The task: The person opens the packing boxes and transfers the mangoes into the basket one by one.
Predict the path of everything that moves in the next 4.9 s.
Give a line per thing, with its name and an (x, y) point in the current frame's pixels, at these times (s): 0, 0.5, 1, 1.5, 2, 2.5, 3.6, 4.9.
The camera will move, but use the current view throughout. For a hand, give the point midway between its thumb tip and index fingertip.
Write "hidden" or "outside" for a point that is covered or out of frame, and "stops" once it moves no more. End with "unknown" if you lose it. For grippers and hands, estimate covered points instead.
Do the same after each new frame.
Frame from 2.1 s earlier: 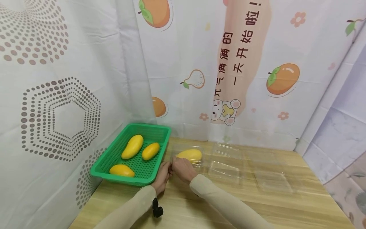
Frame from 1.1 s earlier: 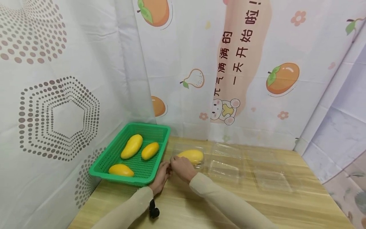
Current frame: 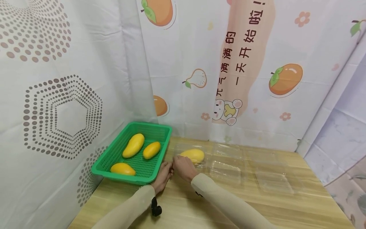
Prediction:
right hand: (173, 165) (173, 165) (173, 162) (175, 166) (186, 165) (185, 161) (196, 140) (207, 145)

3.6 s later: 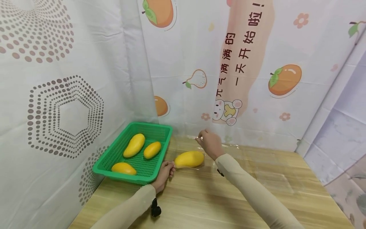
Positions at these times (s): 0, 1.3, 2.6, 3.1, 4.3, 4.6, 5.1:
right hand: (196, 140) (207, 145) (208, 153) (204, 155) (206, 165) stops

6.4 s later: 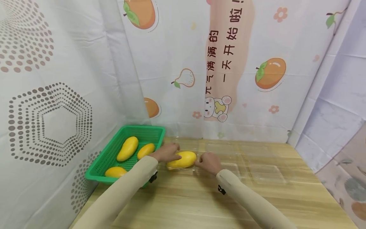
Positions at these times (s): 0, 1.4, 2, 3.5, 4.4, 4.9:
large yellow mango: (183, 160) (186, 159) (186, 159) (184, 152) (184, 151) (182, 148)
left hand: (179, 155) (183, 163) (183, 163) (182, 154) (181, 153) (180, 151)

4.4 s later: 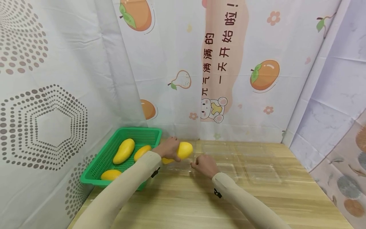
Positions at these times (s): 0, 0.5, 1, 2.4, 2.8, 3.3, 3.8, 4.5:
large yellow mango: (181, 152) (179, 150) (176, 147) (161, 145) (155, 145) (149, 148) (141, 153) (135, 161)
left hand: (179, 155) (177, 152) (174, 150) (158, 148) (154, 148) (147, 151) (138, 156) (133, 164)

